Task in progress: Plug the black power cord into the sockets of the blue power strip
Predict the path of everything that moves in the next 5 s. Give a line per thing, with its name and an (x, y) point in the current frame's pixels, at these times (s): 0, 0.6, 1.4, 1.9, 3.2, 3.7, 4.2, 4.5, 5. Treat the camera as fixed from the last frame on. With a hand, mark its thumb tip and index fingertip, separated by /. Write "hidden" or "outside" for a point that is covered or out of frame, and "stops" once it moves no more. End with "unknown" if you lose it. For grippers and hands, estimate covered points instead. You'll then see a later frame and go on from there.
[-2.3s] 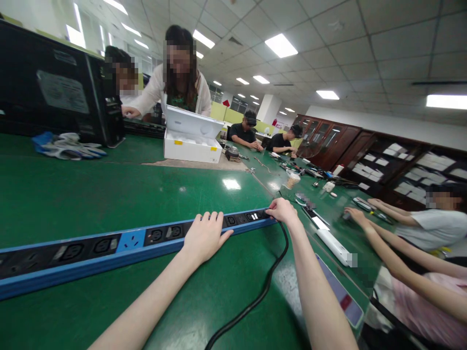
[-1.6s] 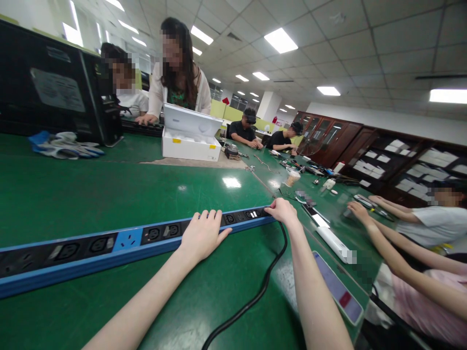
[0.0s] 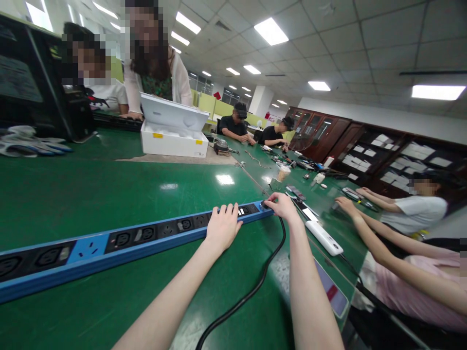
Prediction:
black power cord: (263, 275) (262, 275) (262, 278) (262, 276) (263, 274) (262, 274) (256, 269) (255, 267) (223, 263)
left hand: (242, 220)/(239, 204) (242, 220)/(239, 204) (242, 220)/(239, 204) (241, 220)/(238, 204) (241, 220)/(237, 204) (241, 220)/(238, 204) (241, 220)/(238, 204) (241, 219)/(239, 205) (265, 223)/(268, 227)
right hand: (267, 202)/(270, 203) (262, 205)/(266, 203) (262, 204)/(267, 203) (261, 206)/(265, 205) (262, 206)/(266, 205) (262, 204)/(268, 205) (274, 193)/(277, 197) (277, 188)/(278, 184) (276, 185)/(272, 185)

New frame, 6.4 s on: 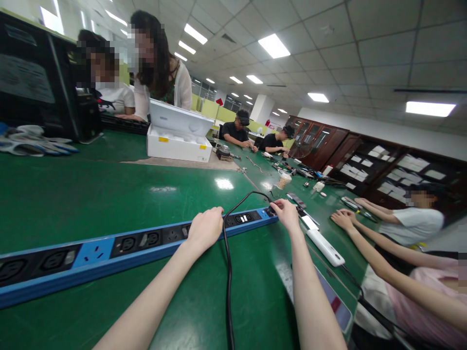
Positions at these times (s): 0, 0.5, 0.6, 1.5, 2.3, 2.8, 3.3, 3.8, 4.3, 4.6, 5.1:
black power cord: (229, 261) (230, 262) (230, 262) (240, 262) stops

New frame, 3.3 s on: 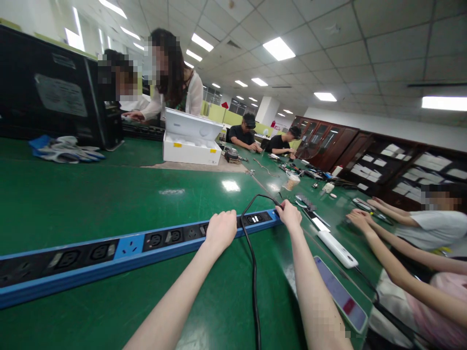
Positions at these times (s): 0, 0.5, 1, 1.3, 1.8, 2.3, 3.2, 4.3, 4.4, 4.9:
right hand: (277, 207)/(282, 208) (278, 205)/(284, 207) (278, 206)/(284, 208) (278, 205)/(284, 207) (279, 206)/(285, 208) (278, 204)/(284, 208) (280, 206)/(284, 208) (292, 198)/(295, 199) (292, 201)/(295, 202) (288, 205)/(290, 206)

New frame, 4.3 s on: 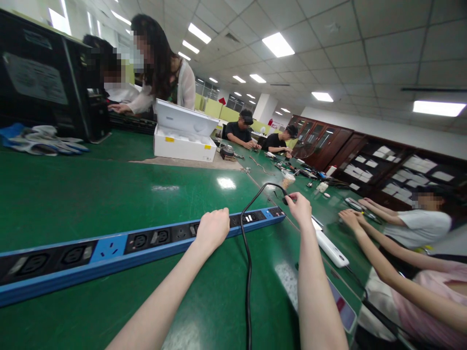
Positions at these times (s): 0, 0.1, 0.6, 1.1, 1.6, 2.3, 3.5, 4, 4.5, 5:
black power cord: (250, 258) (249, 258) (250, 259) (252, 259) (255, 259) stops
right hand: (288, 197)/(290, 198) (287, 201)/(290, 201) (283, 204)/(285, 205) (283, 203)/(285, 204) (284, 203)/(287, 205) (284, 204)/(287, 206) (281, 207)/(283, 205) stops

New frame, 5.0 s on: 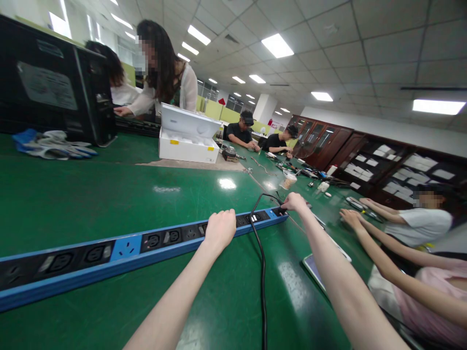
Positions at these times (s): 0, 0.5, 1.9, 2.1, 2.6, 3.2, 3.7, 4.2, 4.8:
black power cord: (263, 258) (263, 256) (262, 257) (265, 252) (237, 248) (178, 272) (79, 334) hidden outside
left hand: (232, 217)/(232, 219) (232, 217)/(232, 219) (234, 217)/(233, 218) (234, 216)/(233, 218) (232, 218)/(234, 215) (137, 257)/(164, 250) outside unknown
right hand: (284, 207)/(286, 205) (284, 208)/(287, 203) (284, 205)/(286, 207) (291, 195)/(295, 197) (280, 172)/(282, 166) (256, 163)/(251, 158) (168, 190)/(180, 186) unknown

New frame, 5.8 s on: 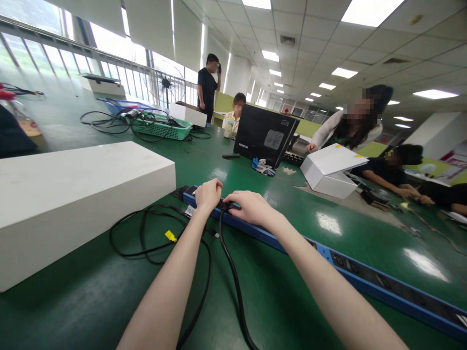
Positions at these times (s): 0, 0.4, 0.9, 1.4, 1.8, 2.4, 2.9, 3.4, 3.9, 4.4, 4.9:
black power cord: (234, 270) (237, 272) (233, 272) (235, 271) (238, 272) (238, 272) (284, 263) (254, 276) (275, 276) (312, 256) (290, 246)
left hand: (220, 187)/(221, 186) (220, 187)/(222, 186) (221, 187)/(222, 186) (221, 188)/(223, 187) (221, 188)/(223, 187) (221, 188)/(222, 187) (222, 189)/(224, 189) (231, 207)/(233, 202) (235, 206)/(238, 203) (237, 220)/(238, 202) (236, 219)/(235, 202)
right hand: (234, 208)/(228, 204) (230, 207)/(229, 208) (231, 209)/(228, 205) (230, 209)/(228, 206) (230, 207)/(229, 206) (231, 210)/(227, 203) (261, 196)/(254, 191) (265, 218)/(258, 212) (270, 216)/(270, 213) (282, 176)/(271, 182) (258, 196)/(256, 199)

